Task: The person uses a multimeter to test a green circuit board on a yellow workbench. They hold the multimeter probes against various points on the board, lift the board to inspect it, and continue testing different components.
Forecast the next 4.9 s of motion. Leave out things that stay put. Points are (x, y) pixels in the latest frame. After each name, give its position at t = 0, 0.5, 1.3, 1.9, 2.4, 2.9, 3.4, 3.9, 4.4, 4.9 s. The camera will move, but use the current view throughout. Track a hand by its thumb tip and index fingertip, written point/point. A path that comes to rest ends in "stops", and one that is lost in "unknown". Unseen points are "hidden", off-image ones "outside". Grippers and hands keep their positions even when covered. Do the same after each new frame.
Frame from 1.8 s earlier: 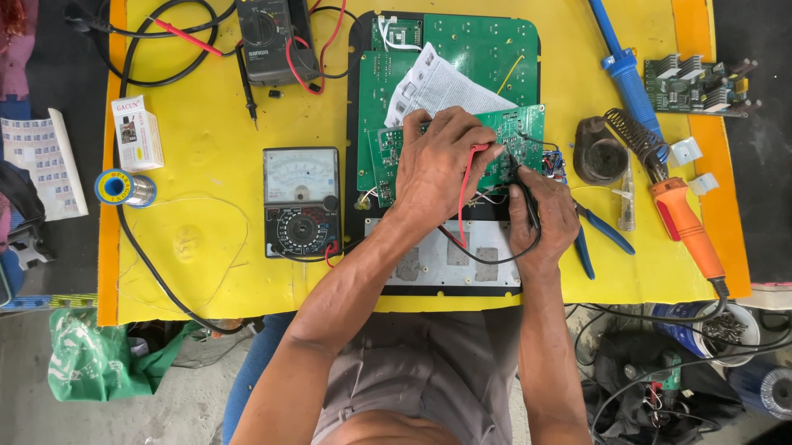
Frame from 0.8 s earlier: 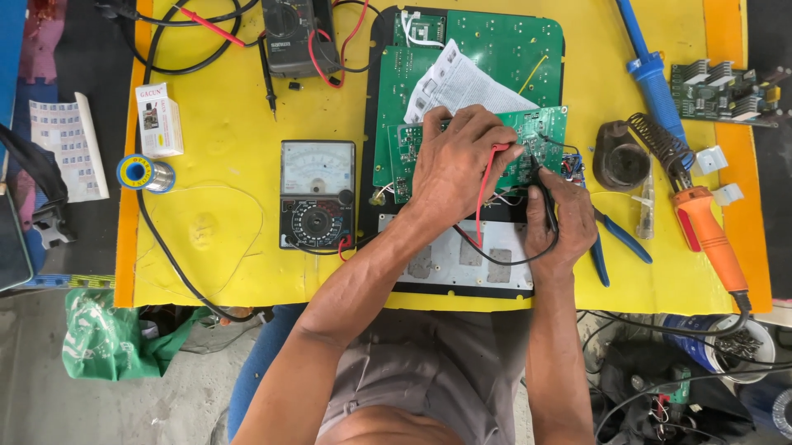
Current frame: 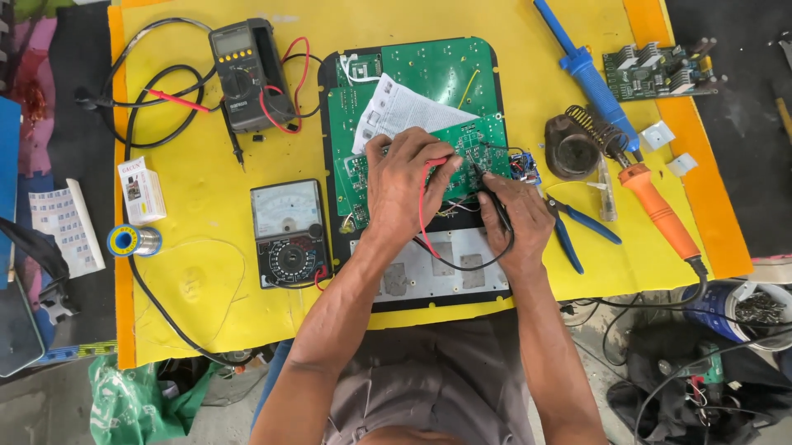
left hand: (457, 158)/(453, 157) (457, 141)/(453, 132) stops

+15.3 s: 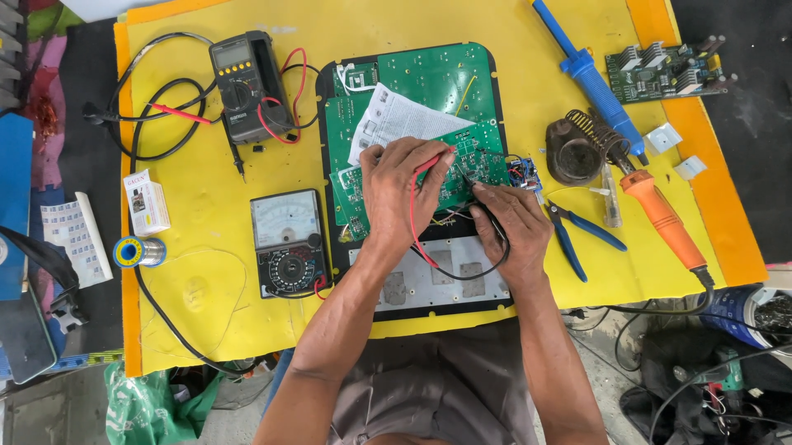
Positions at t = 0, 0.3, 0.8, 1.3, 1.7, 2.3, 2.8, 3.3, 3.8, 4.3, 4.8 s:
left hand: (449, 155)/(448, 148) (447, 160)/(445, 161) stops

